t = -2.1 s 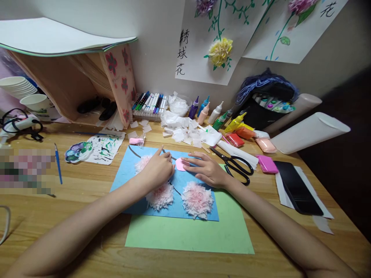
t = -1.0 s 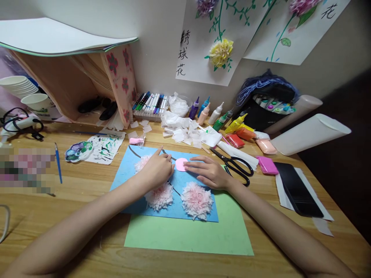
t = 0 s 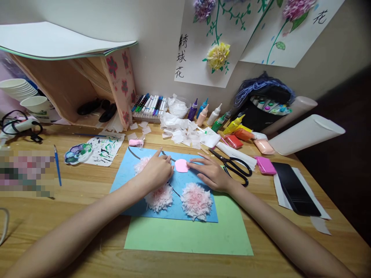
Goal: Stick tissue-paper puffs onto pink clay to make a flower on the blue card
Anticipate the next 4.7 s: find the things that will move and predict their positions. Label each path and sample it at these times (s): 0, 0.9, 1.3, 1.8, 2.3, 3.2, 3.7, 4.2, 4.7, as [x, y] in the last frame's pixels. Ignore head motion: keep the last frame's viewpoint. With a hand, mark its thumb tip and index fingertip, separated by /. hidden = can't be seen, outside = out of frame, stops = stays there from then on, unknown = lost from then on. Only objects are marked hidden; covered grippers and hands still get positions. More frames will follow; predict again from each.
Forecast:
small plastic packet of light pink clay: [136, 143] [141, 142] [150, 138] [158, 137] [156, 133] [158, 150] [148, 138] stops
small pinch of pink clay: hidden hidden hidden hidden hidden [172, 141] [186, 153] hidden hidden
left hand: [174, 166]/[168, 170] [139, 145]/[141, 143] [153, 143]/[153, 138] [160, 140]/[161, 137] [161, 137]/[159, 130] [168, 146]/[163, 157] [145, 138]/[148, 136] [161, 152]/[166, 153] [172, 174]/[167, 183]
right hand: [198, 175]/[186, 165] [189, 143]/[179, 139] [159, 138]/[157, 138] [162, 134]/[164, 139] [170, 132]/[165, 127] [164, 148]/[164, 146] [185, 153]/[184, 152] [188, 167]/[182, 166] [197, 172]/[185, 171]

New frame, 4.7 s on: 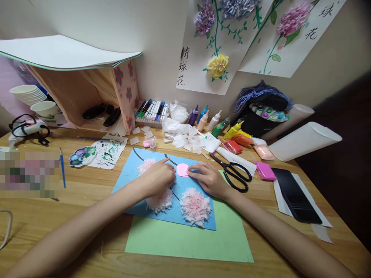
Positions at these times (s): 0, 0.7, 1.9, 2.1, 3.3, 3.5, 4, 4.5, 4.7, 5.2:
right hand: [198, 176]/[186, 175] [195, 178]/[186, 170] [193, 182]/[183, 172] [193, 179]/[184, 170] [191, 185]/[181, 174] [193, 184]/[183, 175] [197, 181]/[187, 174] [195, 178]/[187, 167] [193, 180]/[185, 167] [193, 188]/[183, 173]

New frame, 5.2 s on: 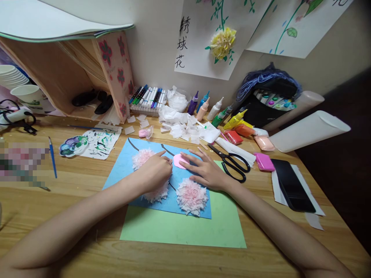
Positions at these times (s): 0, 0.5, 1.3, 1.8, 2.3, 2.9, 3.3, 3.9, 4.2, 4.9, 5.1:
left hand: [171, 170]/[166, 176] [171, 171]/[167, 175] [182, 180]/[182, 164] [182, 173]/[182, 159] [170, 161]/[171, 162] [166, 158]/[171, 148] [163, 158]/[171, 150] [162, 159]/[173, 149] [160, 160]/[172, 148] [162, 161]/[172, 154] [162, 161]/[169, 160]
right hand: [189, 179]/[179, 164] [186, 181]/[175, 166] [195, 169]/[184, 166] [192, 172]/[185, 159] [182, 169]/[176, 154] [181, 175]/[171, 159] [181, 177]/[171, 162] [184, 173]/[173, 163] [187, 171]/[178, 158] [188, 167]/[180, 156] [187, 167]/[178, 156]

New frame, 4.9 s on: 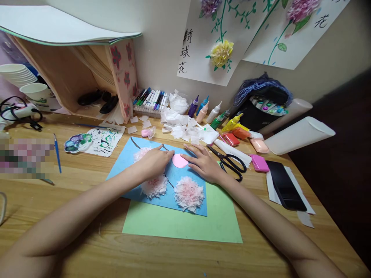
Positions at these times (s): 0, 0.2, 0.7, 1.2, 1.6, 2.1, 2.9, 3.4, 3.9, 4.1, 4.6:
right hand: [188, 166]/[180, 155] [187, 166]/[179, 155] [187, 166]/[179, 155] [184, 167]/[176, 154] [188, 165]/[179, 156] [188, 173]/[178, 165] [190, 169]/[181, 161] [190, 167]/[181, 155] [187, 174]/[177, 161] [187, 172]/[177, 160] [188, 171]/[178, 159]

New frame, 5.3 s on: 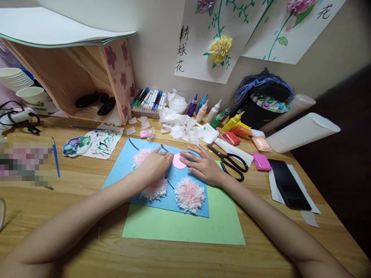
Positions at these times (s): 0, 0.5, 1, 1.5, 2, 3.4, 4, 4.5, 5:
left hand: [166, 162]/[172, 159] [178, 167]/[179, 158] [190, 176]/[184, 160] [191, 173]/[185, 161] [189, 173]/[189, 158] [184, 155]/[182, 165] [176, 145]/[176, 150] [174, 153]/[179, 148] [172, 155]/[181, 152]
right hand: [188, 171]/[179, 160] [190, 165]/[185, 147] [190, 162]/[185, 146] [190, 162]/[186, 146] [190, 162]/[185, 146] [201, 150]/[194, 150] [191, 165]/[182, 159] [187, 173]/[178, 163] [188, 166]/[181, 157]

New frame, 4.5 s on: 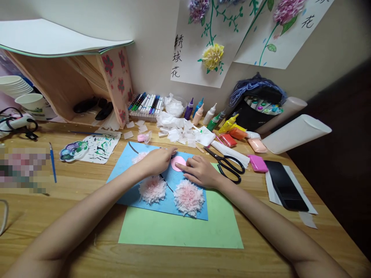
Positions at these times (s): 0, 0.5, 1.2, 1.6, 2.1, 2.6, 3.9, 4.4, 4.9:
small plastic packet of light pink clay: [143, 137] [143, 137] [144, 133] [154, 135] [164, 132] [167, 130] [160, 149] [223, 134] [222, 137]
left hand: [170, 156]/[176, 151] [169, 158]/[178, 155] [146, 139]/[147, 133] [164, 145]/[157, 140] [170, 137]/[164, 140] [169, 129]/[169, 138] [166, 134]/[161, 143] [180, 152]/[177, 151] [166, 152]/[166, 154]
right hand: [184, 176]/[175, 166] [185, 169]/[178, 160] [173, 143]/[165, 136] [160, 134]/[159, 131] [173, 129]/[176, 131] [173, 127]/[173, 123] [165, 139]/[176, 149] [230, 130]/[234, 138] [202, 149]/[202, 150]

